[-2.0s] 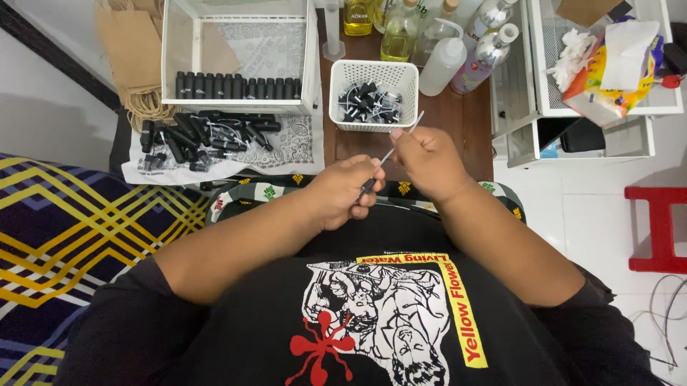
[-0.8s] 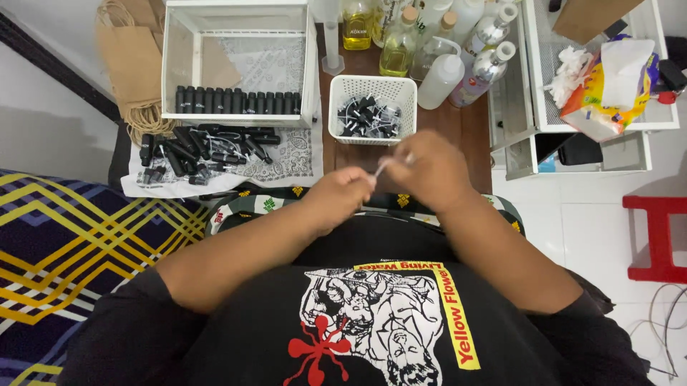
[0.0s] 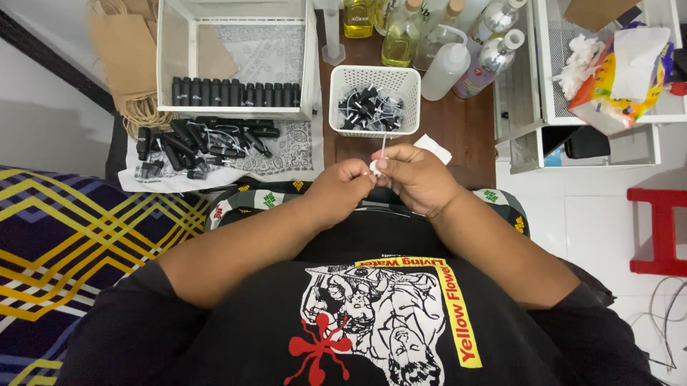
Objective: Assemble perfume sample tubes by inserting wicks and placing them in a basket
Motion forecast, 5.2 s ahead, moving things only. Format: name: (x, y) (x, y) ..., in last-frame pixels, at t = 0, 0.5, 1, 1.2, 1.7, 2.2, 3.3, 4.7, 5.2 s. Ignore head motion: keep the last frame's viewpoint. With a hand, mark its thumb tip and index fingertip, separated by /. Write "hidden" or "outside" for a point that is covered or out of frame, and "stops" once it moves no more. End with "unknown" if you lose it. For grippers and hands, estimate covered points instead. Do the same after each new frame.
black spray pump with dip tube: (372, 174) (370, 177) (367, 153) (350, 160) (369, 151) (374, 163) (386, 181) (387, 172) (387, 183)
small crumpled tissue wad: (376, 167) (417, 119) (381, 142) (384, 120) (382, 140) (388, 160) (401, 183) (406, 173) (405, 187)
left hand: (373, 176)/(373, 184) (368, 180)/(374, 189) (367, 149)/(371, 158) (354, 153)/(367, 136) (378, 154)/(374, 146) (378, 162)/(376, 161) (391, 178)/(381, 181) (374, 171)/(383, 184) (378, 180)/(378, 190)
right hand: (377, 161)/(375, 154) (419, 112)/(418, 106) (374, 129)/(370, 129) (385, 111)/(384, 109) (391, 134)/(382, 127) (386, 166)/(382, 153) (397, 174)/(389, 182) (392, 181)/(388, 166) (382, 190)/(386, 176)

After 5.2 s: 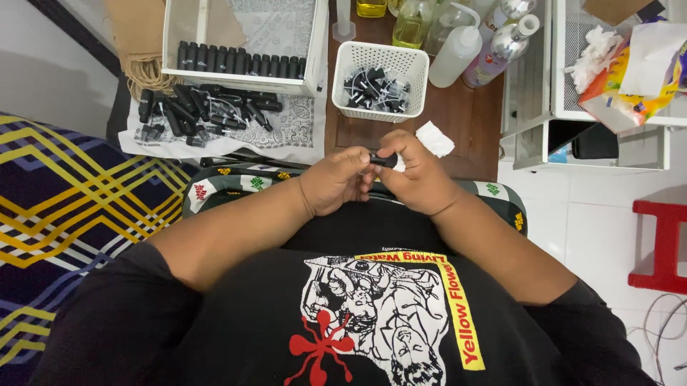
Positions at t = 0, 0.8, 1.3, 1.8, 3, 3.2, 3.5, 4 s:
black spray pump with dip tube: (382, 160) (385, 170) (384, 171) (383, 176) (358, 160) (353, 153) (361, 153) (363, 165)
small crumpled tissue wad: (399, 164) (400, 177) (399, 178) (396, 183) (384, 156) (372, 167) (373, 161) (371, 155)
left hand: (373, 156)/(373, 166) (377, 171)/(373, 180) (376, 171)/(369, 183) (375, 175)/(367, 184) (364, 169)/(349, 160) (359, 159)/(353, 151) (362, 161)/(359, 153) (357, 168)/(359, 165)
right hand: (377, 166)/(381, 152) (379, 176)/(380, 160) (378, 181)/(378, 157) (379, 182)/(378, 166) (376, 165)/(382, 145) (366, 173)/(368, 162) (372, 165)/(376, 153) (372, 158)/(375, 152)

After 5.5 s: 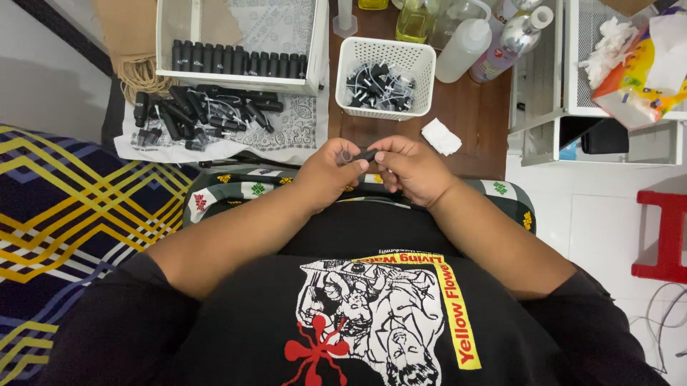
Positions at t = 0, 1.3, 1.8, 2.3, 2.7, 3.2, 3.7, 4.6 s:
small crumpled tissue wad: hidden hidden (391, 166) (392, 171) (387, 171) (395, 183) (409, 188) (387, 186)
small clear plastic cap: (343, 157) (352, 155) (354, 158) (355, 162) (346, 162) (354, 171) hidden hidden
left hand: (365, 164)/(358, 156) (380, 162)/(364, 158) (384, 163)/(366, 158) (382, 171)/(366, 162) (377, 166)/(359, 163) (384, 175)/(367, 172) (391, 185)/(393, 170) (366, 182)/(376, 169)
right hand: (377, 157)/(373, 151) (378, 166)/(370, 156) (382, 174)/(378, 157) (384, 176)/(381, 169) (382, 172)/(380, 164) (388, 186)/(384, 180) (404, 190)/(402, 182) (393, 191)/(395, 179)

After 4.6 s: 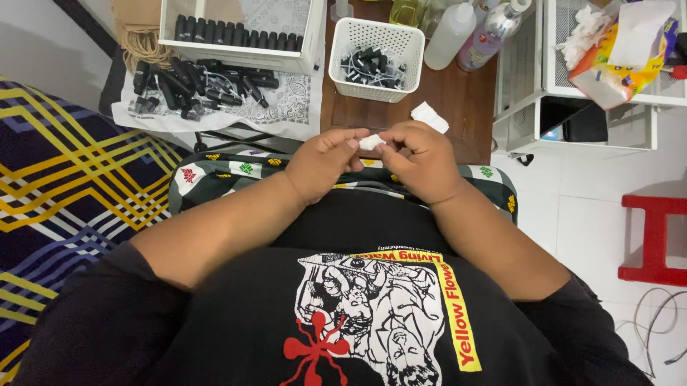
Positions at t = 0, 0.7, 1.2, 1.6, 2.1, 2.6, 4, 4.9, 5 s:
small crumpled tissue wad: (371, 142) (362, 151) (361, 156) (363, 153) (358, 160) (363, 156) (362, 164) (401, 140) (414, 128)
small clear plastic cap: hidden hidden hidden hidden hidden hidden (348, 162) (380, 133) (368, 114)
left hand: (353, 143)/(363, 133) (351, 146)/(357, 134) (358, 157)/(361, 148) (358, 161)/(359, 141) (361, 163)/(361, 154) (358, 158)/(361, 151) (368, 173)/(365, 155) (382, 132)/(379, 137) (369, 113)/(369, 116)
right hand: (377, 146)/(379, 134) (374, 150)/(373, 146) (370, 153)/(369, 156) (370, 152)/(369, 156) (366, 157)/(362, 159) (369, 155)/(370, 158) (371, 158)/(374, 162) (409, 140)/(406, 138) (422, 131)/(420, 130)

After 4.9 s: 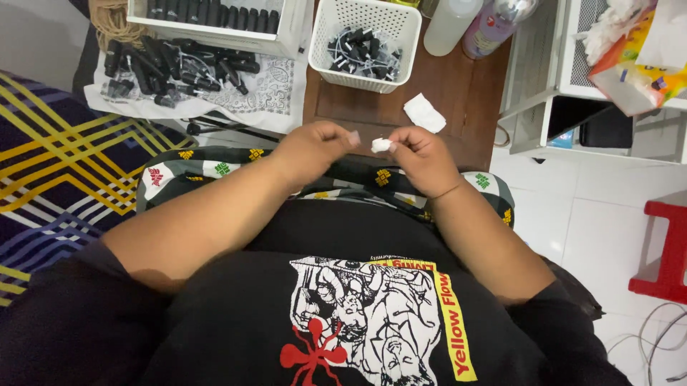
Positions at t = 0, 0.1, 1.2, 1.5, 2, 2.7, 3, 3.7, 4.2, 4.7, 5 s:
small crumpled tissue wad: (381, 145) (400, 129) (431, 121) (431, 117) (425, 122) (428, 122) (425, 125) (398, 114) (322, 165) (283, 217) (285, 216)
black perfume sample tube: (233, 77) (233, 77) (233, 77) (233, 77) (227, 70) (218, 59) (215, 54) (207, 81) (314, 171) (311, 177) (311, 180)
small clear plastic cap: (353, 138) (344, 115) hidden hidden hidden hidden hidden hidden hidden hidden hidden
left hand: (354, 139)/(353, 142) (344, 115)/(346, 116) (229, 75)/(234, 72) (210, 94)/(209, 77) (224, 101)/(233, 78) (214, 78)/(216, 72) (216, 65)/(212, 61) (190, 77)/(229, 81) (305, 168)/(321, 163) (295, 162)/(314, 166) (295, 161)/(317, 171)
right hand: (390, 145)/(387, 142) (409, 133)/(407, 131) (435, 123)/(440, 114) (433, 120)/(433, 108) (425, 124)/(424, 117) (427, 123)/(432, 115) (425, 121)/(432, 116) (399, 123)/(404, 101) (327, 173)/(323, 160) (288, 222)/(292, 217) (292, 221)/(289, 212)

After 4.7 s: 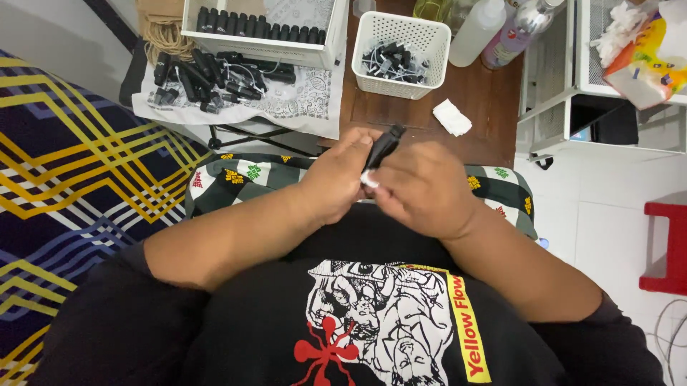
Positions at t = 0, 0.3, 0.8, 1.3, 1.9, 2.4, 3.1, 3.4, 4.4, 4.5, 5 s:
small crumpled tissue wad: (369, 179) (371, 178) (397, 143) (368, 173) (372, 175) (389, 141) (410, 129) (487, 117) (478, 110) stops
black perfume sample tube: (381, 151) (381, 154) (379, 160) (372, 156) (369, 155) (372, 163) (370, 145) (292, 77) hidden hidden hidden
left hand: (367, 137)/(383, 141) (369, 135)/(384, 147) (375, 136)/(385, 142) (363, 135)/(380, 140) (368, 133)/(375, 149) (371, 137)/(383, 146) (365, 115)/(373, 133) (281, 57)/(298, 68) (271, 39)/(261, 26) (274, 40)/(259, 28) (240, 19)/(248, 20)
right hand: (375, 183)/(377, 180) (378, 182)/(376, 174) (400, 150)/(397, 138) (371, 177)/(375, 176) (376, 181)/(374, 171) (393, 149)/(393, 139) (412, 132)/(414, 125) (486, 117)/(488, 119) (482, 109)/(481, 111) stops

